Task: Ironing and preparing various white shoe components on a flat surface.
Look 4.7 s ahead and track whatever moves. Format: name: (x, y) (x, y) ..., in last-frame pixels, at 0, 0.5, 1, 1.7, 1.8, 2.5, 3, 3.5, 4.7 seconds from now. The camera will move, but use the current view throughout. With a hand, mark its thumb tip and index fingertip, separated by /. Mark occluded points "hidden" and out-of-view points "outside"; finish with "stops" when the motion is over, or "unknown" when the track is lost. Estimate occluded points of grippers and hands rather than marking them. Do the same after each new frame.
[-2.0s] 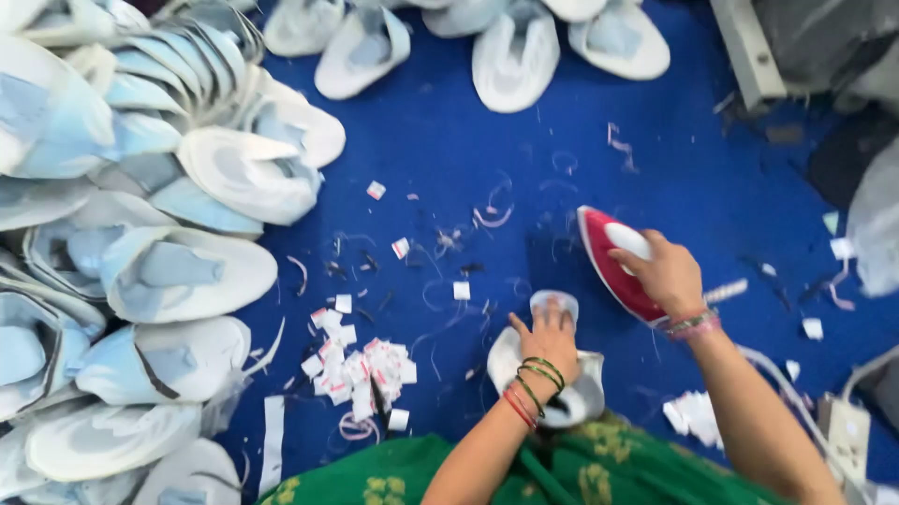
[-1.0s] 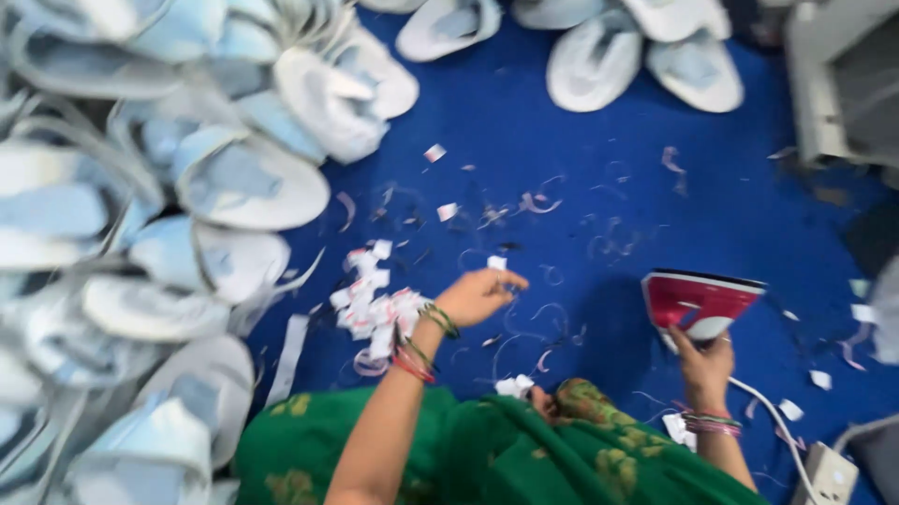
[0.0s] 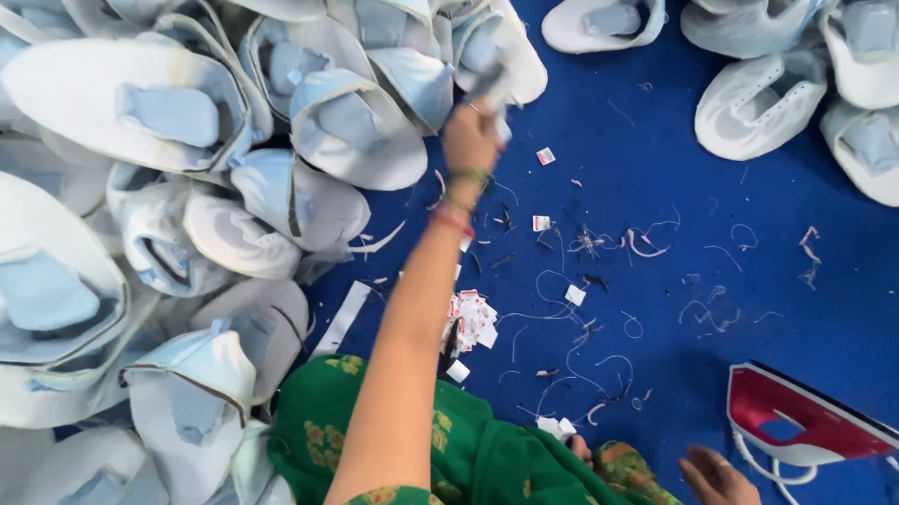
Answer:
white and blue shoe upper: (485, 87) (764, 349) (722, 373) (674, 431) (658, 438) (643, 415) (635, 412) (647, 406) (616, 438)
small white and red label: hidden hidden hidden hidden hidden hidden hidden (466, 298) (663, 391)
left hand: (491, 110)/(492, 103) (656, 381)/(689, 383) (687, 389)/(691, 363) (674, 397)/(659, 387) (657, 404)/(640, 397) (557, 355)/(568, 347) (454, 297)/(449, 290) (462, 293)/(457, 292) (621, 424)/(652, 398)
right hand: (686, 460)/(693, 451) (762, 389)/(740, 362) (737, 415)/(717, 384) (796, 441)/(803, 421) (695, 457)/(693, 445) (640, 479)/(627, 429) (621, 469)/(614, 422) (619, 460)/(619, 412) (618, 453)/(663, 397)

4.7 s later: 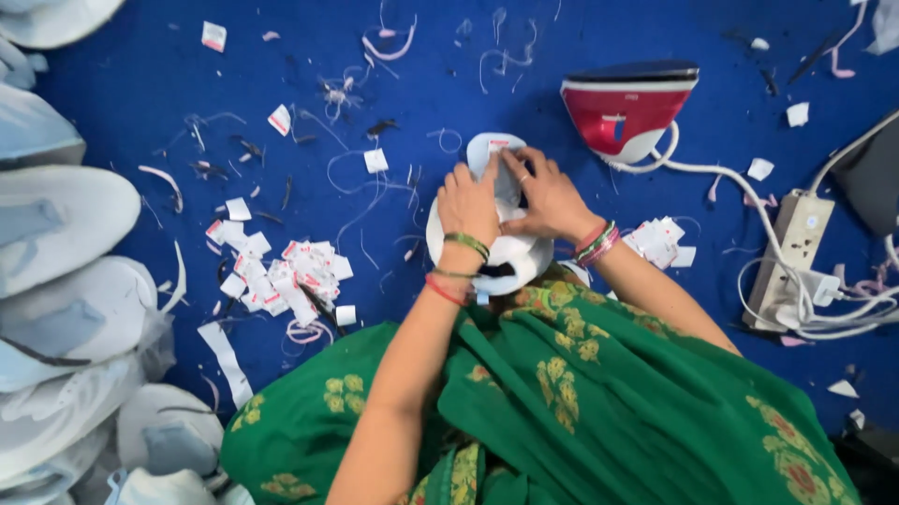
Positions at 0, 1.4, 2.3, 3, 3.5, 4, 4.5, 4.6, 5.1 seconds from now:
red and white iron: (627, 111) (542, 153) (513, 160) (522, 140) (546, 101) (518, 82) (621, 133) (614, 127) (608, 137)
white and blue shoe upper: (492, 224) (501, 232) (494, 231) (499, 222) (498, 218) (492, 230) (487, 42) outside hidden
left hand: (491, 206)/(496, 160) (489, 198)/(499, 156) (548, 242)/(515, 197) (548, 241)/(516, 195) (547, 241)/(513, 194) (520, 233)/(503, 174) (477, 47)/outside outside (130, 215)/(92, 219)
right hand: (504, 233)/(506, 150) (515, 163)/(537, 120) (492, 155)/(512, 120) (489, 125)/(514, 89) (500, 113)/(524, 74) (492, 89)/(525, 51) (613, 161)/(646, 139) (611, 145)/(642, 126) (602, 190)/(631, 160)

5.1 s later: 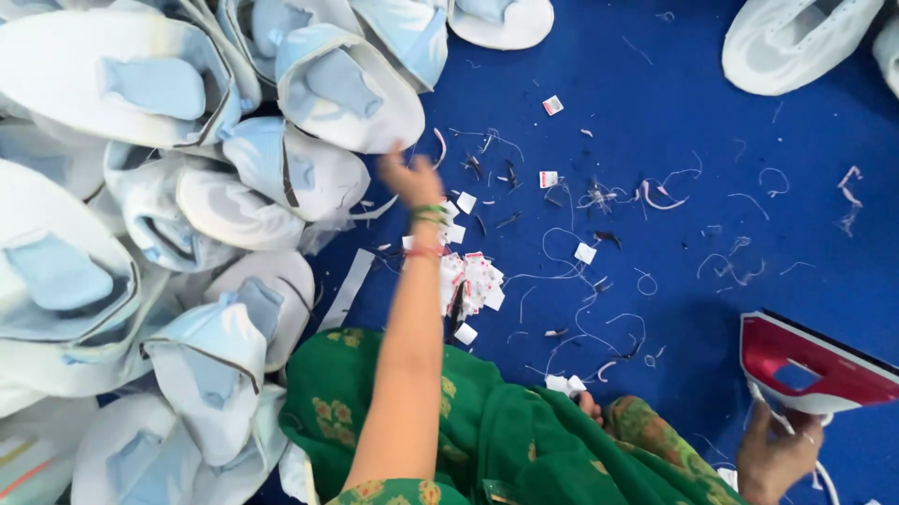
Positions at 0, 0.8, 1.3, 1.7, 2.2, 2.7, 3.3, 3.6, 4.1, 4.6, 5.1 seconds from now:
white and blue shoe upper: (351, 90) (721, 305) (715, 344) (675, 356) (644, 342) (634, 368) (630, 375) (644, 391) (640, 394) (629, 391) (628, 392)
small white and red label: hidden hidden hidden hidden hidden hidden (618, 308) (686, 337) (688, 340) (674, 340) (672, 338)
left hand: (418, 157)/(398, 141) (650, 320)/(667, 264) (718, 361)/(701, 341) (675, 319)/(653, 314) (475, 253)/(481, 246) (488, 293)/(479, 281) (605, 303)/(612, 298) (680, 331)/(686, 330) (663, 337)/(681, 331) (628, 365)/(662, 336) (625, 357)/(659, 338)
right hand: (762, 404)/(803, 400) (751, 327)/(729, 296) (777, 357)/(778, 332) (638, 404)/(647, 382) (628, 360)/(618, 339) (626, 372)/(624, 354) (629, 375)/(636, 359) (635, 381)/(673, 359) (628, 382)/(675, 349) (630, 386)/(680, 340) (768, 412)/(823, 422)

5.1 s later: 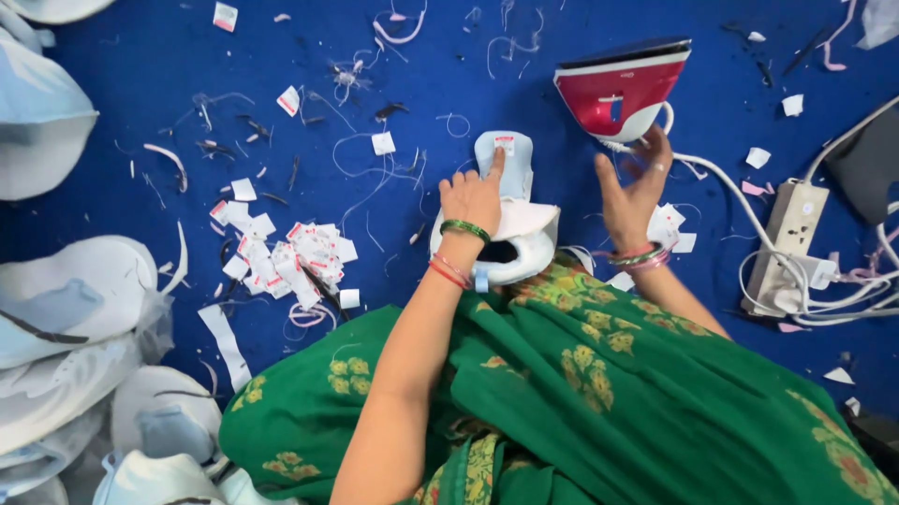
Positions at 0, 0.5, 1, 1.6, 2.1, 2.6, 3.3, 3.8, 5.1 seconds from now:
red and white iron: (620, 90) (564, 126) (579, 116) (579, 138) (556, 119) (627, 4) (630, 74) stops
white and blue shoe upper: (499, 224) (501, 225) (505, 217) (506, 208) (506, 211) hidden hidden hidden hidden
white and blue shoe upper: (73, 295) (73, 295) (73, 295) (73, 295) (73, 295) (73, 295) (50, 308) (443, 133) (471, 198)
left hand: (485, 190)/(500, 148) (489, 189)/(502, 153) (543, 211)/(498, 178) (544, 235)/(541, 211) (546, 241)/(539, 206) outside outside (292, 172)/(225, 128) (320, 190)/(326, 180)
right hand: (608, 152)/(652, 126) (521, 148)/(541, 101) (528, 130)/(555, 84) (542, 148)/(555, 105) (517, 115)/(536, 74) (609, 21)/outside (650, 120)/(660, 107) (509, 166)/(471, 149) (474, 234)/(449, 208)

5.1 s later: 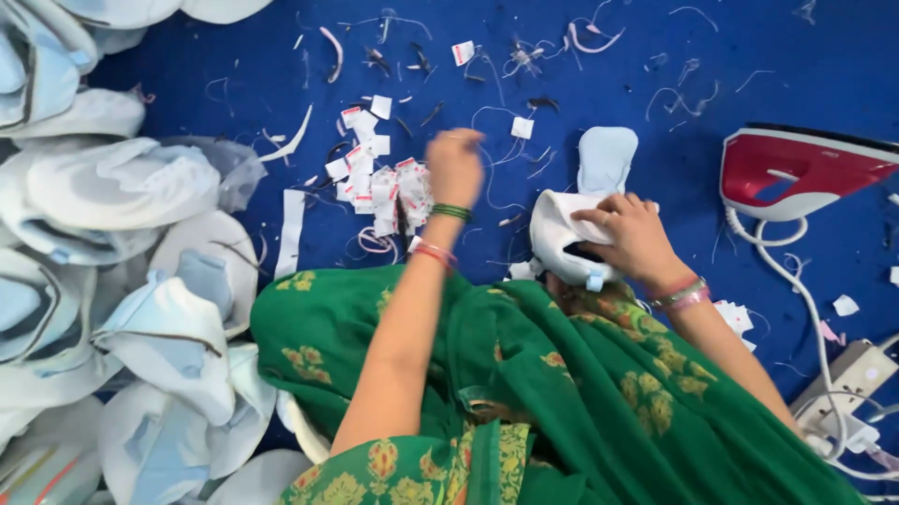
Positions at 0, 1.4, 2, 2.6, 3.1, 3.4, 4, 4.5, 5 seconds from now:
red and white iron: (798, 171) (798, 171) (798, 171) (810, 187) (691, 194) (716, 188) (668, 203) (661, 188) (798, 135)
white and blue shoe upper: (582, 222) (574, 257) (573, 250) (582, 259) (580, 251) (586, 249) (583, 253) (581, 254) (573, 242)
left hand: (471, 144)/(480, 139) (633, 165)/(633, 160) (598, 228)/(620, 179) (592, 223)/(622, 184) (614, 219)/(622, 202) (642, 286)/(645, 249) (645, 288)/(647, 250) (639, 288)/(641, 251) (635, 281)/(636, 243)
right hand: (585, 250)/(576, 216) (604, 238)/(649, 193) (607, 234)/(640, 178) (774, 206)/(818, 206) (646, 190)/(682, 176) (664, 173)/(710, 150) (637, 198)/(670, 175) (632, 170)/(670, 161) (812, 125)/(846, 132)

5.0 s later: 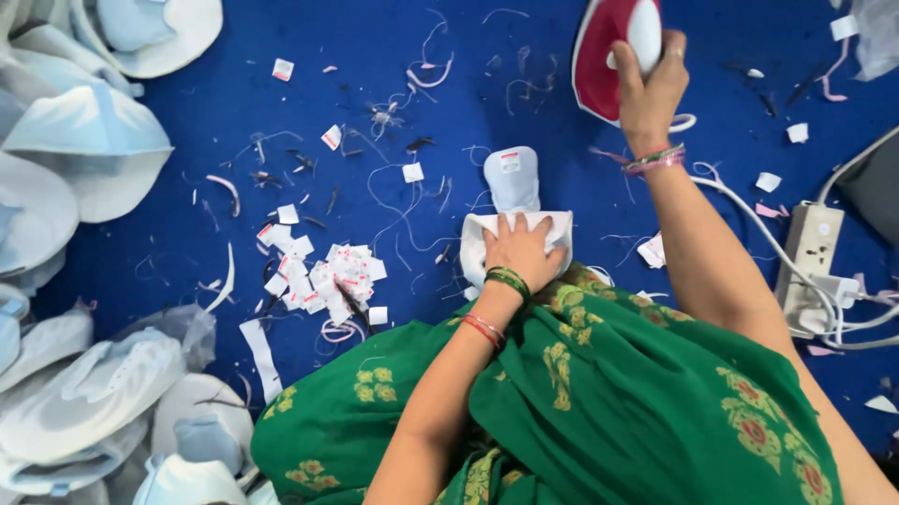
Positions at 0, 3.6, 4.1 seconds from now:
red and white iron: (618, 56) (594, 76) (594, 76)
left hand: (563, 251)/(549, 216) (216, 393)/(171, 398) outside
right hand: (618, 47)/(651, 34) (562, 274)/(524, 237) (416, 326)/(370, 285)

